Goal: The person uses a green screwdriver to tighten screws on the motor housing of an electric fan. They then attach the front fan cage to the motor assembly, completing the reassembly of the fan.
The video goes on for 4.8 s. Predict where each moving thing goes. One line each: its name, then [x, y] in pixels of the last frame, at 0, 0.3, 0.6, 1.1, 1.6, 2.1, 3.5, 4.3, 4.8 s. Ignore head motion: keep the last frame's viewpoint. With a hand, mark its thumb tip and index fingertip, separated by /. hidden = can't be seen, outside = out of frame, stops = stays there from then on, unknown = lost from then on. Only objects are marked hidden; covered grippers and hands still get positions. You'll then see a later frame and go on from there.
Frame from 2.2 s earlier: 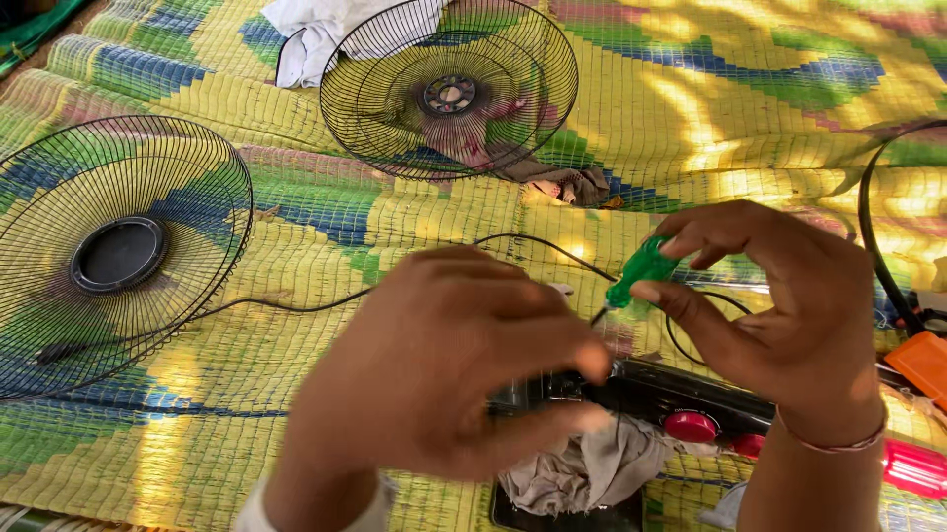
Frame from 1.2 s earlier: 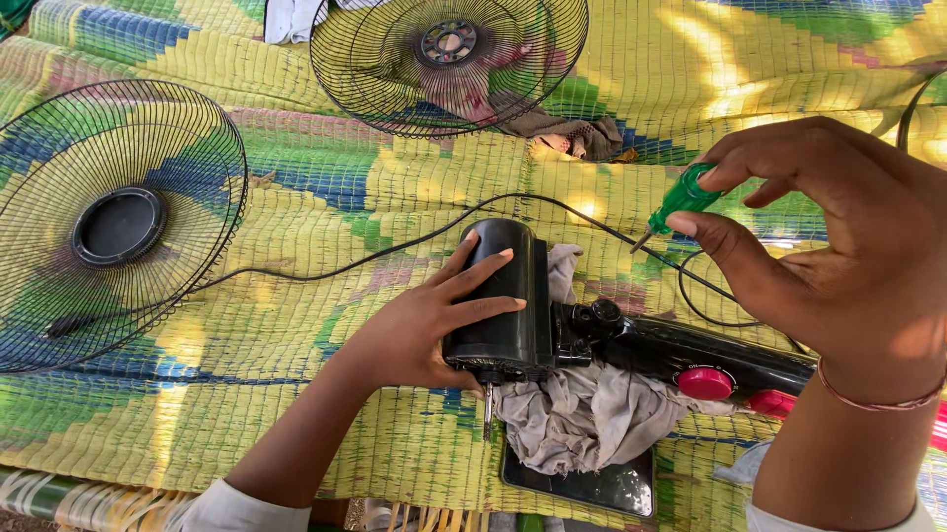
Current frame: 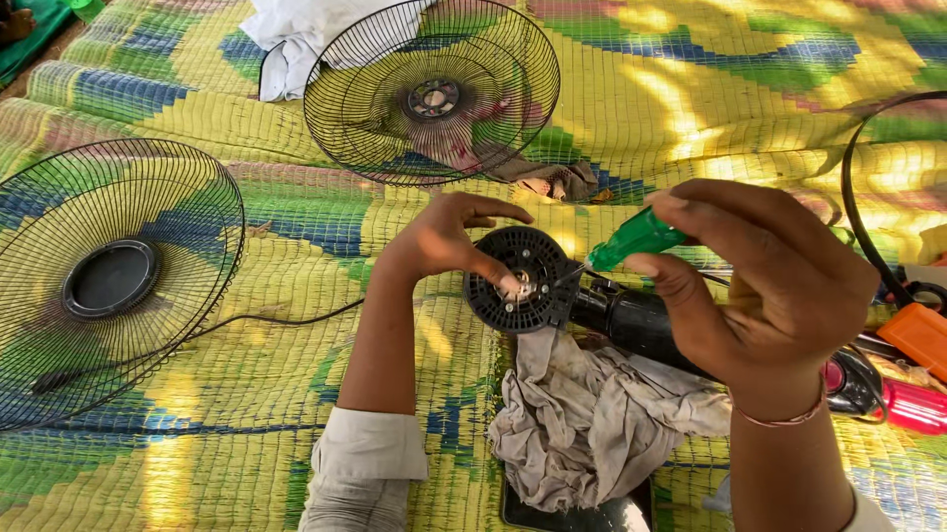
green-handled screwdriver: [626, 242] [614, 245] [596, 247] [590, 246] [601, 240] [604, 240] [614, 233] [616, 233] [604, 249]
black fan motor housing with stand: [519, 279] [523, 265] [523, 257] [521, 253] [522, 252] [522, 253] [532, 287] [527, 287] [521, 291]
left hand: [514, 285]/[528, 217] [532, 238]/[528, 205] [533, 227]/[525, 200] [533, 221]/[529, 198] [531, 222]/[527, 196] [532, 221]/[527, 194] [578, 278]/[569, 256] [569, 276]/[568, 257] [562, 275]/[560, 263]
right hand: [631, 253]/[673, 200] [610, 264]/[645, 211] [592, 258]/[620, 218] [583, 257]/[614, 218] [595, 253]/[628, 214] [598, 254]/[633, 212] [619, 236]/[661, 218] [596, 252]/[660, 222] [582, 272]/[645, 245]

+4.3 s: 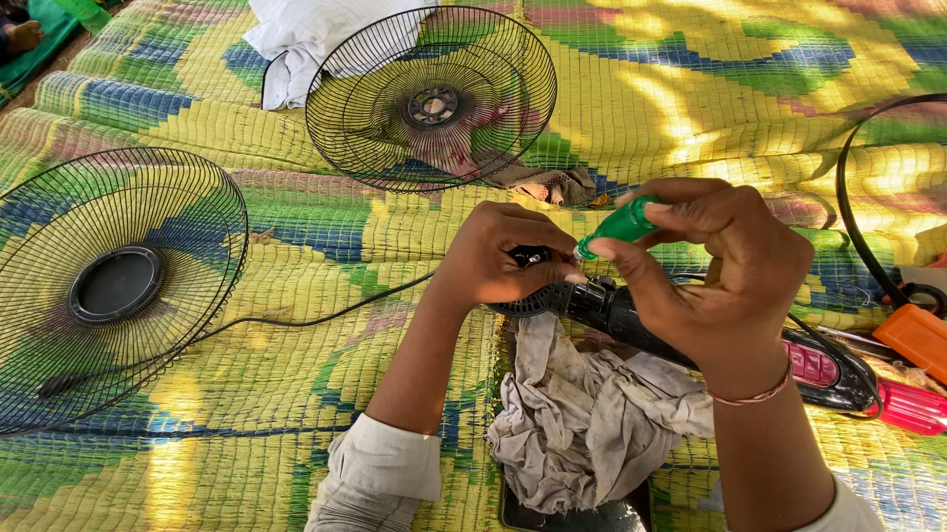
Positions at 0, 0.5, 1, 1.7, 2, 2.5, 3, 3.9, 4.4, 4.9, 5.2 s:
green-handled screwdriver: [620, 226] [608, 242] [607, 240] [611, 238] [614, 248] [625, 262] [614, 242] [605, 267] [601, 251] [584, 269] [569, 272]
black fan motor housing with stand: [533, 284] [527, 288] [526, 289] [529, 290] [531, 292] [533, 293] [529, 293] [530, 290] [535, 280] [533, 286] [545, 306]
left hand: [573, 273]/[573, 254] [567, 272]/[565, 261] [573, 274]/[566, 259] [572, 276]/[569, 261] [574, 275]/[573, 263] [576, 280]/[576, 266] [574, 278]/[575, 265] [562, 282]/[568, 267] [563, 274]/[567, 262] [550, 283]/[567, 264] [545, 297]/[552, 269]
right hand: [601, 244]/[662, 215] [587, 264]/[648, 237] [604, 263]/[652, 228] [631, 228]/[665, 213] [656, 227]/[672, 217] [679, 236]/[686, 234] [664, 246]/[655, 212] [614, 298]/[592, 244] [643, 241]/[596, 220] [553, 286]/[585, 236] [564, 320]/[539, 329]

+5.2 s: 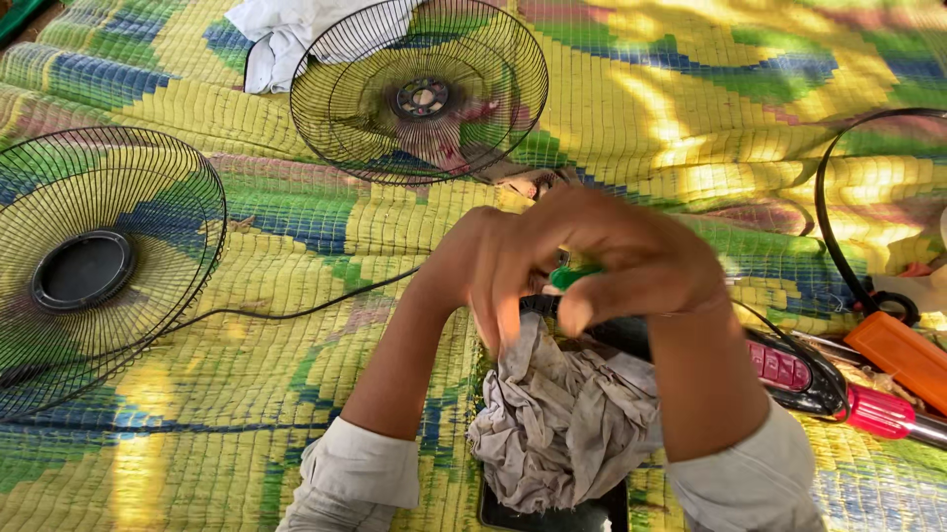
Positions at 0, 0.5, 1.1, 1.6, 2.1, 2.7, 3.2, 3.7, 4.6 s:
green-handled screwdriver: [570, 276] [594, 268] [581, 251] [602, 197] [611, 215] [529, 240] [537, 238] [509, 216] [507, 238]
black fan motor housing with stand: [536, 303] [515, 258] [509, 268] [514, 268] [487, 257] [479, 260] [484, 261] [498, 267] [505, 294]
left hand: [536, 294]/[544, 266] [530, 262]/[542, 250] [529, 269]/[543, 258] [552, 242]/[553, 234] [425, 216]/[533, 178] [414, 218]/[527, 201] [421, 221]/[527, 203] [525, 252]/[521, 226] [533, 281]/[519, 249]
right hand: [566, 327]/[536, 333] [600, 205]/[598, 290] [599, 275]/[561, 271] [571, 204]/[589, 186] [577, 229]/[655, 150] [520, 251]/[558, 200] [527, 244]/[566, 200] [516, 226]/[535, 178] [495, 246]/[543, 216]

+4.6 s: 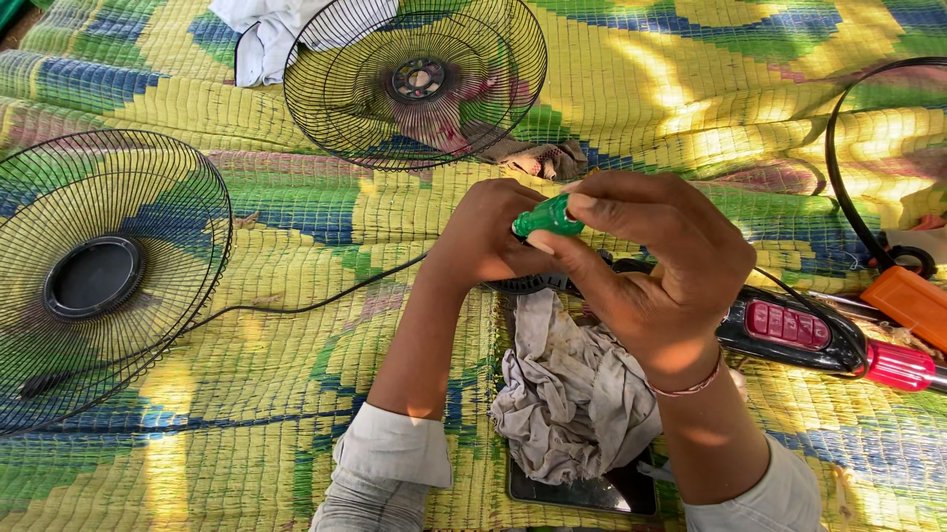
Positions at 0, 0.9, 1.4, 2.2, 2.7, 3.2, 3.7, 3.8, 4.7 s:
green-handled screwdriver: [547, 219] [567, 210] [569, 220] [566, 225] [544, 214] [542, 212] [542, 200] [527, 194] [532, 200]
black fan motor housing with stand: [530, 278] [536, 267] [535, 267] [532, 273] [522, 266] [526, 260] [518, 264] [516, 261] [510, 263]
left hand: [557, 263]/[541, 233] [569, 247]/[543, 231] [549, 245]/[547, 231] [549, 256]/[561, 214] [513, 249]/[520, 224] [529, 244]/[518, 228] [523, 233]/[516, 220] [518, 230]/[510, 219] [518, 233]/[510, 228]
right hand: [535, 227]/[584, 196] [563, 220]/[615, 215] [582, 216]/[609, 209] [552, 237]/[609, 226] [554, 230]/[565, 213] [526, 240]/[558, 205] [517, 231]/[503, 187] [513, 234]/[502, 192] [527, 223]/[503, 194]

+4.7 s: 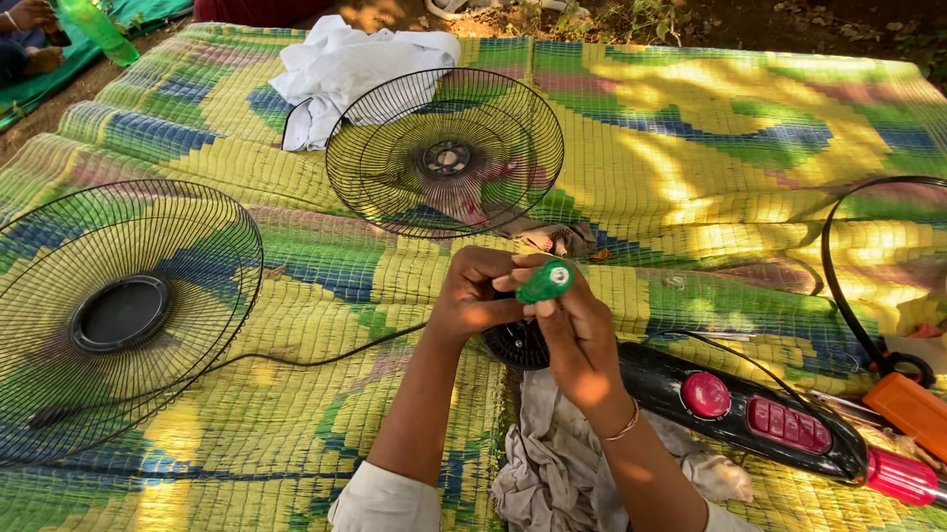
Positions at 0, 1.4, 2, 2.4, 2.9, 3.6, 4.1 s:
green-handled screwdriver: [545, 282] [526, 272] [525, 273] [531, 283] [523, 265] [537, 273] [543, 267]
right hand: [540, 304]/[517, 274] [511, 318]/[516, 270] [516, 311]/[522, 267] [522, 319]/[510, 288] [536, 314]/[521, 268] [517, 298]/[522, 281] [520, 293]/[519, 268]

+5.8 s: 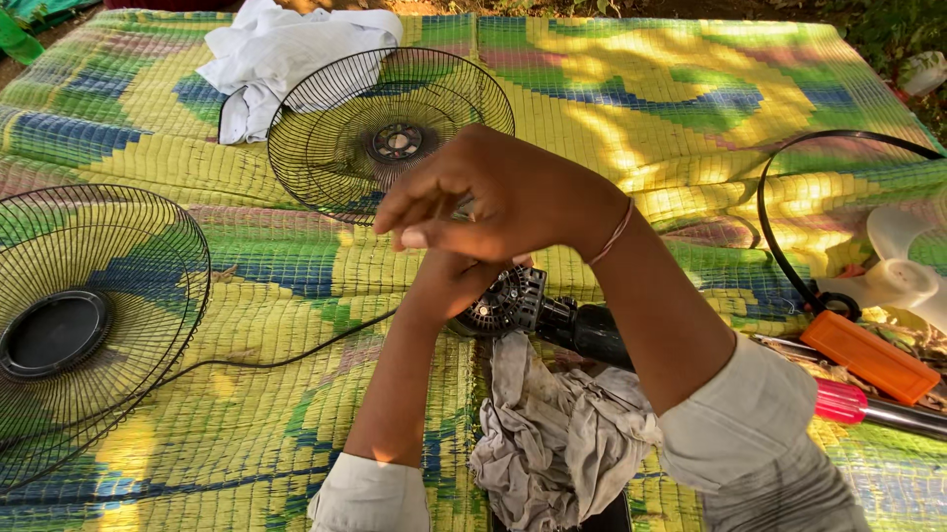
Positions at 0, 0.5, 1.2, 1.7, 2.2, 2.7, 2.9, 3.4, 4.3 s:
green-handled screwdriver: [452, 225] [486, 230] [492, 207] [495, 188] [486, 219] [486, 222] [481, 222] [505, 199] [623, 199]
black fan motor housing with stand: [502, 299] [498, 292] [495, 312] [494, 299] [496, 296] [485, 295] [482, 301] [489, 301] [497, 277]
left hand: [508, 263]/[511, 240] [501, 247]/[493, 234] [494, 262]/[488, 256] [501, 247]/[499, 236] [506, 250]/[503, 219] [497, 250]/[497, 237] [509, 239]/[498, 225] [509, 240]/[488, 170] [472, 232]/[479, 180]
right hand: [415, 245]/[390, 240] [516, 134]/[499, 196] [421, 214]/[467, 274] [531, 162]/[466, 169] [495, 217]/[464, 187] [482, 221]/[476, 180] [456, 228]/[478, 186] [476, 174]/[512, 176] [613, 202]/[690, 152]

